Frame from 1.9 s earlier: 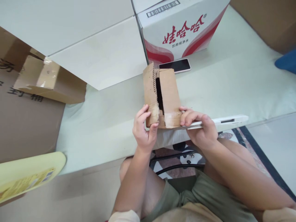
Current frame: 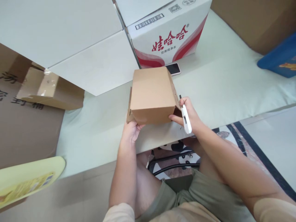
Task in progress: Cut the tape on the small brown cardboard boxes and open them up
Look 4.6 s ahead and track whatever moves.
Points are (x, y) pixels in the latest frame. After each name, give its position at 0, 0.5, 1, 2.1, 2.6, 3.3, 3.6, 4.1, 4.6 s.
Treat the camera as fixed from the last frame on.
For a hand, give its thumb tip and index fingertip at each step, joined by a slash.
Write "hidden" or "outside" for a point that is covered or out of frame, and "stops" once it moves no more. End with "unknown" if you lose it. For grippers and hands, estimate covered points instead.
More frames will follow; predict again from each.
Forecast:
white utility knife: (185, 117) (193, 115) (195, 114) (205, 116) (207, 115) stops
right hand: (168, 117)/(180, 106) (176, 107)/(185, 105) (180, 103)/(191, 104) (187, 103)/(189, 105) (191, 100)/(190, 105) (189, 100)/(189, 106) (188, 100)/(189, 106) stops

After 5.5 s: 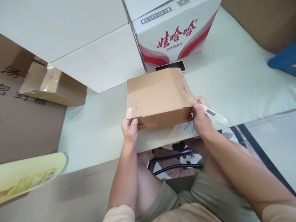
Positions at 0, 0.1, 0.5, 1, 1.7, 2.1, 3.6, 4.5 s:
left hand: (136, 117)/(139, 114) (137, 117)/(139, 114) (137, 117)/(140, 115) (137, 118)/(140, 116) (137, 117)/(140, 117) (137, 118)/(140, 118) (135, 118)/(138, 119) (135, 119)/(138, 120)
right hand: (192, 101)/(193, 107) (192, 101)/(193, 108) (192, 101)/(192, 108) (191, 102)/(192, 108) (191, 102)/(192, 108) (191, 102)/(191, 108) (187, 104)/(189, 110) (187, 105)/(189, 110)

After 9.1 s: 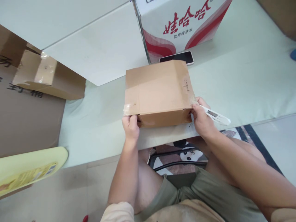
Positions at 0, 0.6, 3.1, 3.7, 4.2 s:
small brown cardboard box: (159, 93) (158, 93) (165, 114) (159, 116) (159, 117)
white utility knife: (215, 114) (213, 114) (240, 116) (209, 110) (206, 110)

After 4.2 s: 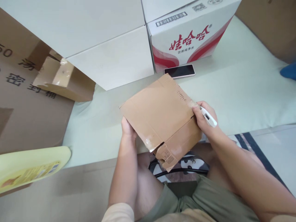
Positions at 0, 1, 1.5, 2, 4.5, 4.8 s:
small brown cardboard box: (164, 121) (163, 122) (162, 123) (162, 122) (162, 121) (158, 115)
left hand: (129, 108)/(136, 110) (120, 108)/(131, 107) (121, 107)/(132, 106) (121, 106)/(132, 107) unknown

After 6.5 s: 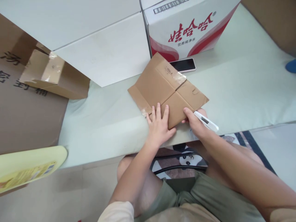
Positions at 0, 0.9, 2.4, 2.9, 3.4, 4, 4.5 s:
small brown cardboard box: (166, 93) (145, 77) hidden (254, 3) (197, 30) hidden hidden
white utility knife: (206, 121) (199, 118) outside (258, 47) (182, 70) (96, 96) (50, 87)
left hand: (173, 128)/(166, 105) (138, 113)/(136, 103) (132, 110)/(124, 109) (140, 106)/(134, 104) (132, 110)/(122, 103) (93, 118)/(85, 118) (74, 125)/(64, 127)
right hand: (182, 107)/(181, 110) (181, 106)/(181, 107) (286, 89)/(269, 98) (254, 44)/(254, 39) unknown

